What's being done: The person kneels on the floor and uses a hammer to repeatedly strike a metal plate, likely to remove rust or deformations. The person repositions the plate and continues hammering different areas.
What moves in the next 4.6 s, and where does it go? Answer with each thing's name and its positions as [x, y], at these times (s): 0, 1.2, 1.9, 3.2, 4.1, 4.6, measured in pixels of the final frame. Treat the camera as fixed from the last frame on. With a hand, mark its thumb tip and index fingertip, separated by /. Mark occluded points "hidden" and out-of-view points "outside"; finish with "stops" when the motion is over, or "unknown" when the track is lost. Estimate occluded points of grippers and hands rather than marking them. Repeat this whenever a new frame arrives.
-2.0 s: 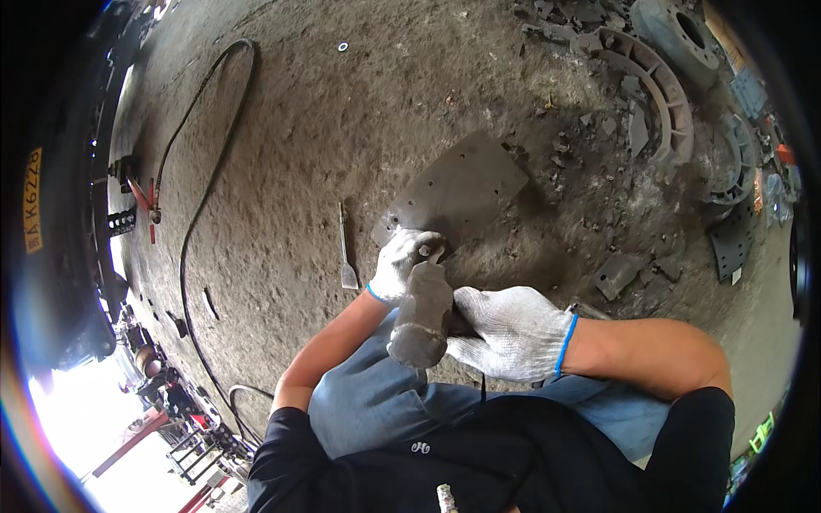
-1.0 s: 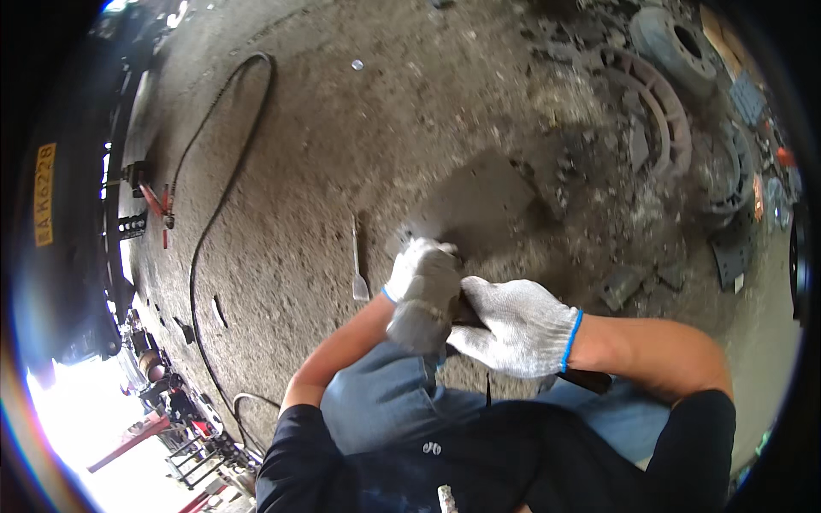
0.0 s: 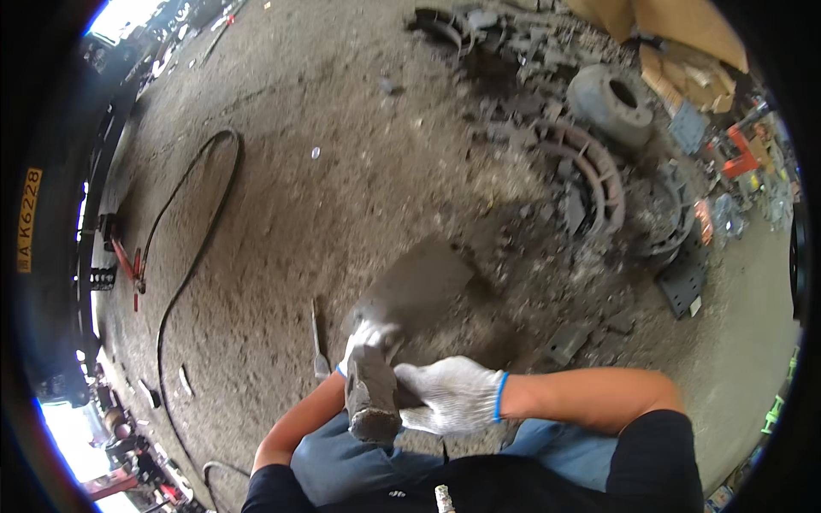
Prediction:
sledge hammer with wooden handle: [373, 395] [378, 356] [490, 284] [557, 268] [503, 199] [504, 171]
small steel punch: hidden hidden [391, 336] [439, 225] [446, 227] [435, 230]
left hand: [392, 343]/[395, 335] [406, 339]/[408, 332] [407, 339]/[402, 326] [449, 231]/[442, 223] [453, 228]/[446, 221] [441, 238]/[436, 231]
right hand: [396, 414]/[403, 386] [400, 384]/[410, 358] [487, 314]/[489, 322] [557, 281]/[557, 293] [503, 228]/[504, 233] [497, 199]/[496, 208]

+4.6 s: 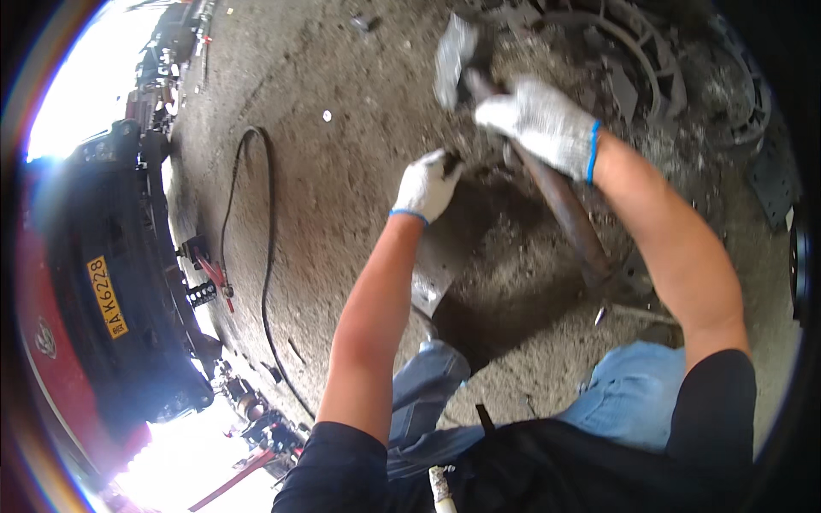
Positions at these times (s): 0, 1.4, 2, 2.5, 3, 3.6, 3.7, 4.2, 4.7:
sledge hammer with wooden handle: [472, 77] [477, 150] [593, 183] [621, 209] [612, 186] [571, 141] [566, 138] [561, 96] [585, 89]
small steel punch: [452, 162] hidden hidden [470, 179] [472, 183] [476, 186] [480, 186] [484, 192] [476, 193]
left hand: [460, 169]/[454, 162] [470, 178]/[462, 172] [459, 146]/[463, 148] [485, 183]/[475, 181] [490, 187]/[484, 179] [492, 189]/[485, 183] [496, 191]/[487, 183] [499, 198]/[489, 191] [493, 195]/[486, 190]
right hand: [473, 118]/[486, 125] [485, 188]/[498, 186] [608, 213]/[613, 218] [622, 231]/[616, 235] [615, 217]/[614, 222] [581, 192]/[572, 178] [574, 190]/[566, 176] [560, 176]/[555, 160] [591, 158]/[578, 150]

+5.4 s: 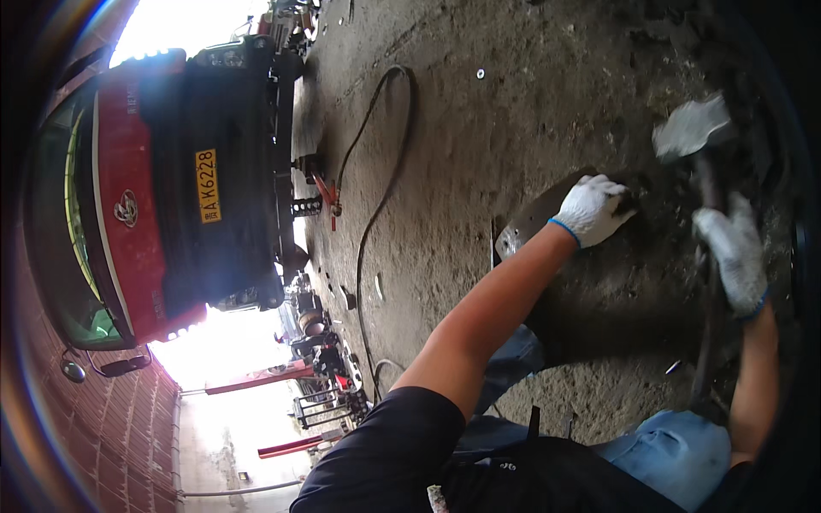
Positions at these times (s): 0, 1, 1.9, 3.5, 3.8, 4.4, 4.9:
sledge hammer with wooden handle: [699, 144] [734, 203] [756, 260] [752, 246] stops
curved metal brake shoe: [539, 223] [539, 223] [539, 223] [504, 111] [493, 142] stops
left hand: [631, 213]/[622, 196] [632, 214]/[623, 202] [487, 207]/[472, 182] [570, 126]/[563, 116] [614, 167]/[604, 151] [607, 32]/[592, 13] outside
right hand: [700, 211]/[702, 198] [728, 248]/[725, 239] [761, 315]/[767, 288] [755, 312]/[770, 294] [752, 277]/[767, 265] unknown

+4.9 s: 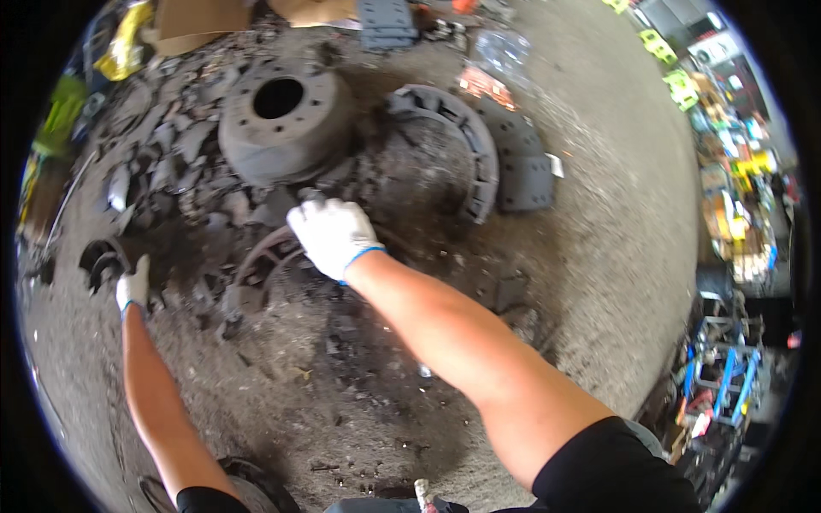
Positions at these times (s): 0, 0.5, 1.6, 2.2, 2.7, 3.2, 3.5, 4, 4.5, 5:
sledge hammer with wooden handle: [427, 359] [427, 359] [427, 359] [427, 359] [427, 359] [427, 359] [427, 359] [427, 359] [434, 341] [439, 329]
curved metal brake shoe: [110, 259] [176, 310] [308, 411] [299, 399] [296, 452] [314, 441] [315, 437] [309, 436] [319, 475] [319, 475]
left hand: [146, 254]/[134, 273] [201, 340]/[186, 351] [367, 460]/[328, 444] [340, 414]/[308, 400] [309, 469]/[305, 454] [305, 470]/[295, 461] [313, 464]/[307, 458] [314, 472]/[304, 464] [253, 491]/[242, 478] [259, 433]/[251, 425]
right hand: [315, 231]/[313, 217] [320, 230]/[318, 215] outside [391, 421]/[392, 418] [390, 432]/[390, 423] [327, 448]/[334, 440] [333, 463]/[337, 442] [314, 418]/[310, 410] [408, 371]/[415, 346] [477, 345]/[475, 320]

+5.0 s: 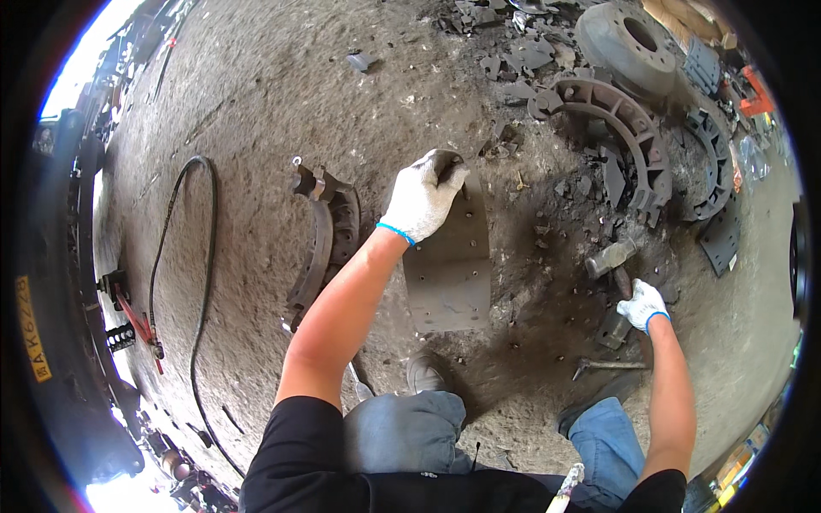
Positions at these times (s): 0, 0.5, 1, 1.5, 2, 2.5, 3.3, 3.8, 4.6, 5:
sledge hammer with wooden handle: [613, 264] [577, 227] [506, 143] [499, 92] [507, 129] [503, 111] [495, 112] [531, 153] [519, 211] [388, 157]
small steel punch: [459, 182] [454, 177] [465, 182] [455, 176] [459, 178] [454, 183] [458, 188] [462, 193] [396, 191] [408, 194]
left hand: [464, 168]/[456, 161] [470, 182]/[463, 169] [477, 192]/[471, 182] [472, 182]/[464, 175] [472, 186]/[466, 176] [472, 189]/[465, 179] [477, 197]/[470, 187] [477, 196]/[466, 188] [409, 185]/[406, 184] [424, 190]/[418, 186]
right hand: [624, 303]/[635, 286] [577, 265]/[572, 261] [523, 199]/[531, 183] [526, 174]/[527, 179] [515, 188]/[528, 190] [529, 171]/[528, 169] [525, 202]/[532, 193] [548, 250]/[544, 209] [525, 316]/[524, 259] [421, 224]/[431, 209]

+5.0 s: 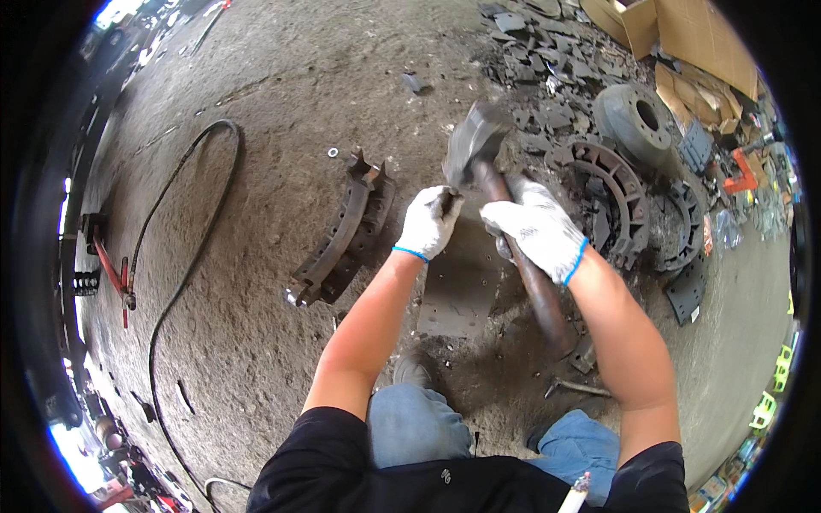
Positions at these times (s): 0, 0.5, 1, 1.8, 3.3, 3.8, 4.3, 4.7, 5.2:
sledge hammer with wooden handle: [480, 159] [485, 125] [493, 109] [445, 168] [549, 271] [534, 249] [474, 184] [474, 191] [520, 221]
small steel punch: [448, 201] [425, 199] [427, 198] [445, 207] [420, 240] [437, 248] [436, 249] [434, 248] [420, 244]
left hand: [462, 201]/[457, 197] [437, 195]/[435, 194] [438, 196]/[435, 197] [454, 207]/[448, 198] [430, 237]/[428, 235] [442, 244]/[440, 240] [446, 248]/[442, 242] [444, 246]/[441, 242] [425, 240]/[427, 239]
right hand: [490, 212]/[491, 206] [494, 184]/[500, 188] [502, 170]/[506, 176] [459, 205]/[463, 197] [522, 303]/[520, 287] [513, 284]/[504, 269] [449, 241]/[446, 254] [459, 248]/[459, 255] [506, 272]/[495, 257]

